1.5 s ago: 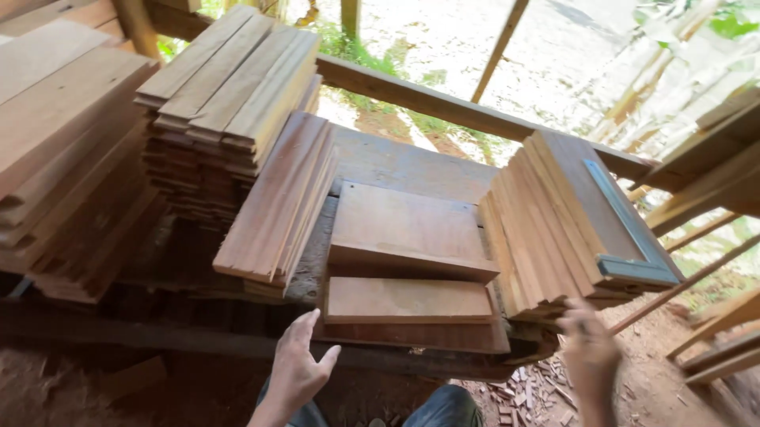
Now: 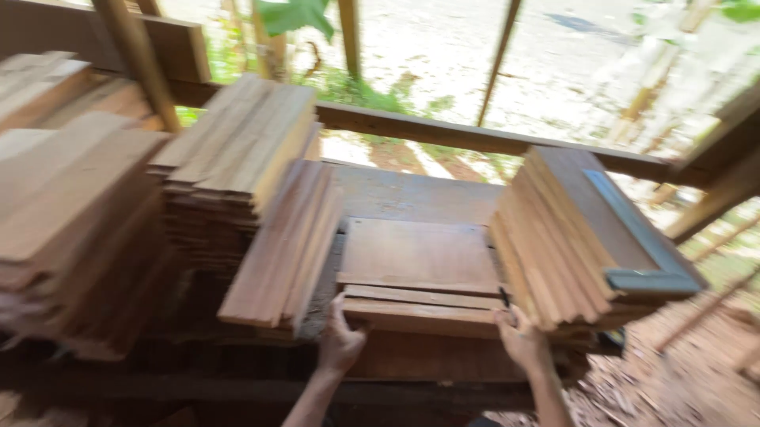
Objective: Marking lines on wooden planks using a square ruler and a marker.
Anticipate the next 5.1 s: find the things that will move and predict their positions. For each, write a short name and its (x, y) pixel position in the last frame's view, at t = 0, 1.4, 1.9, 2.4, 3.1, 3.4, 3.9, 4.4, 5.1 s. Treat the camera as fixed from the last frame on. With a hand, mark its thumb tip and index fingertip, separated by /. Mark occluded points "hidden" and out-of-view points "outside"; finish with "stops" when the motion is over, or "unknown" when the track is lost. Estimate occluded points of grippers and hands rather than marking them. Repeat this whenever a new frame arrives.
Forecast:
bunch of short wooden planks: (422, 311) (438, 305) (435, 304) (441, 303) (427, 301) (425, 305) (425, 303) (435, 301) (438, 304)
right hand: (496, 314)/(508, 311) (498, 334)/(518, 331) unknown

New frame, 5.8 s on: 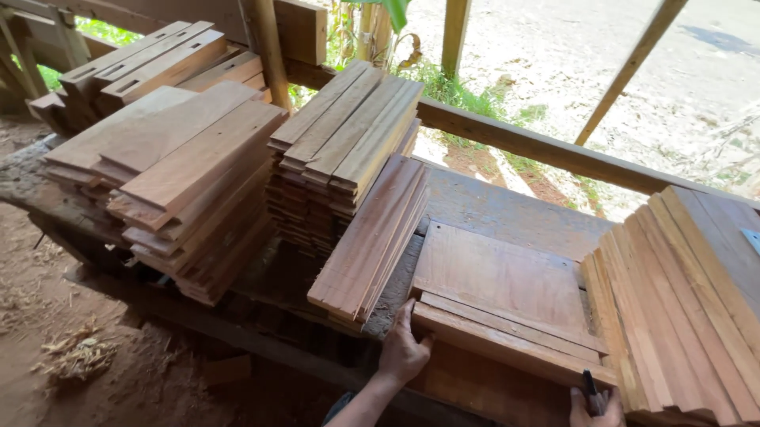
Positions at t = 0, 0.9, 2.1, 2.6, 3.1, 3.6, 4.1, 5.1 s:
bunch of short wooden planks: (513, 337) (488, 329) (482, 327) (482, 327) (484, 329) (505, 336) (505, 335) (492, 343)
black-capped marker pen: (591, 391) (570, 384) (599, 373) (596, 372) (597, 373) (605, 376) (607, 378) outside
left hand: (428, 337)/(411, 300) (417, 334)/(400, 298) (412, 335)/(391, 298) (414, 336)/(393, 299) (417, 335)/(395, 297) (428, 338)/(411, 301) (428, 339)/(409, 299) (502, 378)/(511, 328)
right hand: (575, 391)/(607, 387) (567, 390)/(595, 386) (565, 384)/(574, 360) (565, 384)/(573, 364) (564, 385)/(573, 369) (574, 386)/(583, 367) (572, 385)/(586, 397) outside/(624, 425)

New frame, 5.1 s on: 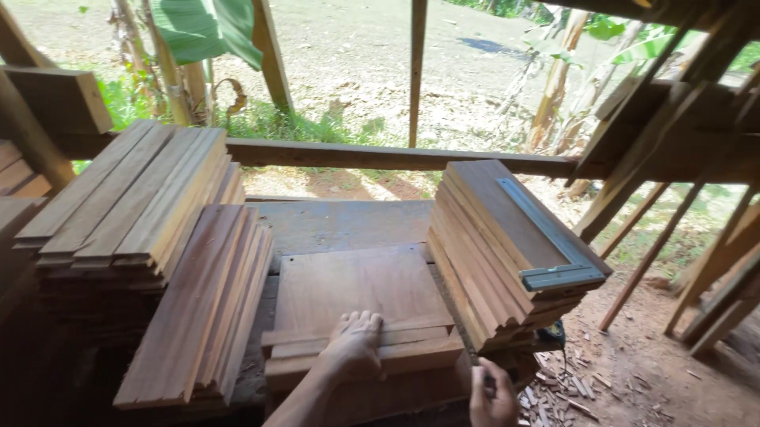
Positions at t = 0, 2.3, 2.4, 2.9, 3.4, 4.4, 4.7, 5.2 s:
bunch of short wooden planks: (362, 349) (355, 373) stops
metal square ruler: (551, 236) (445, 375) (428, 357) (405, 333) (405, 334) (399, 333) (398, 334) (409, 331)
black-capped marker pen: (484, 377) hidden (487, 421) (447, 393) (449, 391) (437, 404) (435, 406) (491, 384)
left hand: (381, 377)/(377, 326) (392, 363)/(379, 343) (390, 366)/(381, 340) (414, 412)/(409, 332) (402, 407)/(416, 340) (404, 404)/(420, 342) stops
right hand: (478, 372)/(483, 362) (472, 422)/(457, 414) (460, 419)/(450, 408) (428, 393)/(419, 388) (425, 390)/(417, 382) (414, 401)/(408, 390) (414, 402)/(407, 391) (482, 364)/(454, 363)

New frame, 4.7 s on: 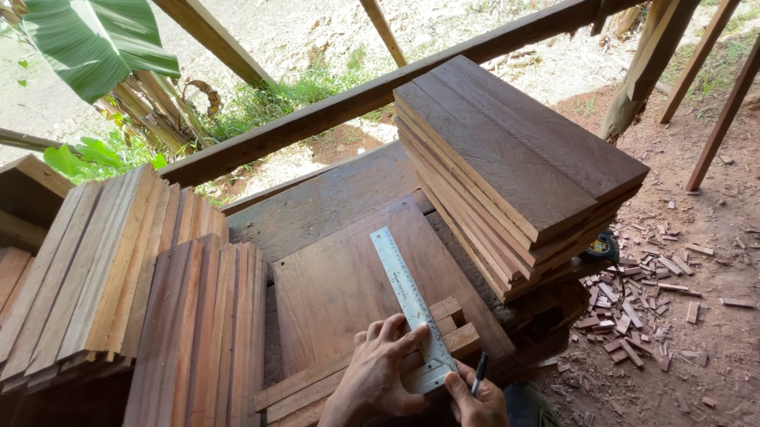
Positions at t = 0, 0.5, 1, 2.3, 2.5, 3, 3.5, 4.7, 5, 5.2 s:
metal square ruler: (413, 312) (414, 315) (412, 317) (416, 318) (415, 318) (425, 312) stops
black-capped marker pen: (479, 374) (521, 353) (477, 335) (475, 401) (473, 397) (484, 389) (482, 389) (494, 344) (486, 339) (484, 340)
left hand: (421, 407)/(429, 328) (421, 407)/(432, 330) (422, 411)/(432, 335) (423, 408)/(428, 330) (421, 409)/(427, 330) (434, 402)/(438, 326) (436, 402)/(439, 324) (441, 407)/(447, 328) stops
right hand: (451, 379)/(446, 364) (504, 335)/(475, 336) (450, 324)/(454, 332) (457, 379)/(449, 369) (453, 378)/(442, 368) (464, 373)/(453, 361) (464, 373)/(453, 359) (478, 337)/(471, 329) (471, 335)/(465, 333) (468, 333)/(464, 330)

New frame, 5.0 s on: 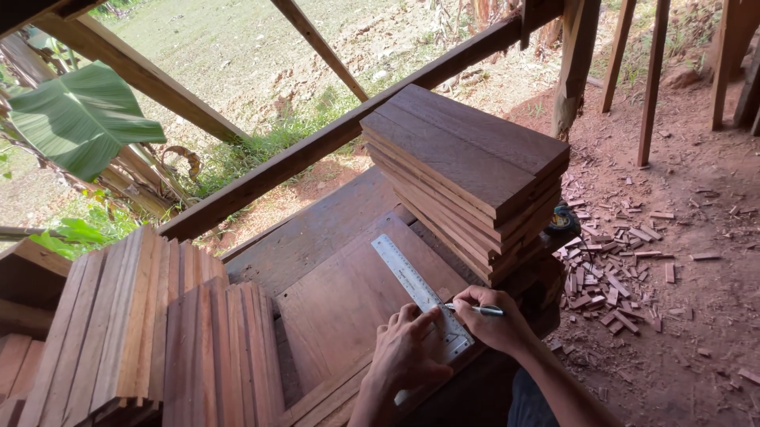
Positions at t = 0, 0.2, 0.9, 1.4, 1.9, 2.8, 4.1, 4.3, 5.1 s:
metal square ruler: (422, 294) (421, 294) (420, 293) (465, 292) (453, 318) (388, 344) (355, 358) stops
black-capped marker pen: (475, 308) (473, 310) (518, 320) hidden hidden (482, 350) (467, 349) (468, 340) (461, 334)
left hand: (445, 375)/(440, 308) (446, 374)/(441, 307) (445, 372)/(440, 305) (423, 338)/(401, 291) outside/(438, 424) outside (430, 401)/(400, 360) (429, 398)/(399, 357) (426, 392)/(402, 357)
right hand: (461, 307)/(456, 308) (459, 307)/(456, 306) (495, 323)/(495, 339) (515, 333)/(510, 338) (515, 370)/(501, 354) (481, 358)/(462, 339) (466, 349)/(440, 333) (467, 349)/(443, 330) (459, 352)/(440, 331)

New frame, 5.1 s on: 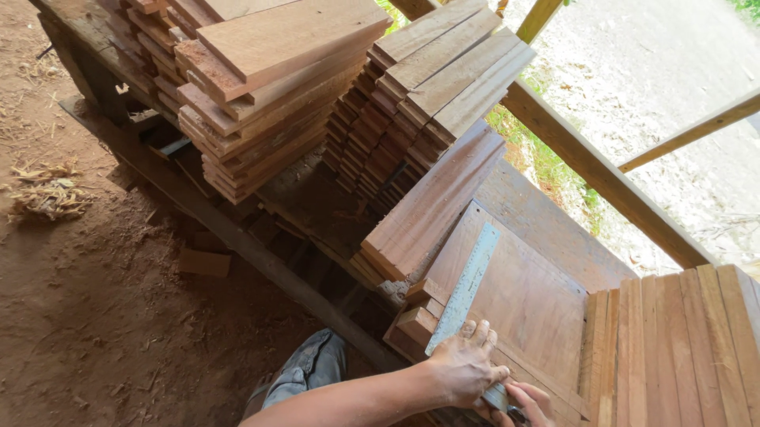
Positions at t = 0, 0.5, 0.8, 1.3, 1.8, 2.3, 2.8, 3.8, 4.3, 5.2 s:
black-capped marker pen: (515, 413) (530, 405) (508, 402) (509, 404) (513, 403) (512, 405) (533, 403) (459, 295) (454, 290) (469, 270)
left hand: (487, 408)/(498, 367) (484, 406)/(500, 369) (486, 416)/(499, 372) (485, 413)/(501, 374) (488, 412)/(499, 370) (483, 407)/(499, 370) (485, 402)/(503, 372) (482, 403)/(476, 374) (488, 390)/(477, 376) (482, 403)/(497, 373)
right hand: (493, 410)/(507, 387) (501, 416)/(516, 380) (494, 418)/(507, 389) (495, 416)/(508, 388) (493, 410)/(507, 387) (492, 410)/(506, 386) (517, 396)/(529, 377) (441, 315)/(440, 317) (448, 306)/(448, 300) (451, 295)/(453, 291)

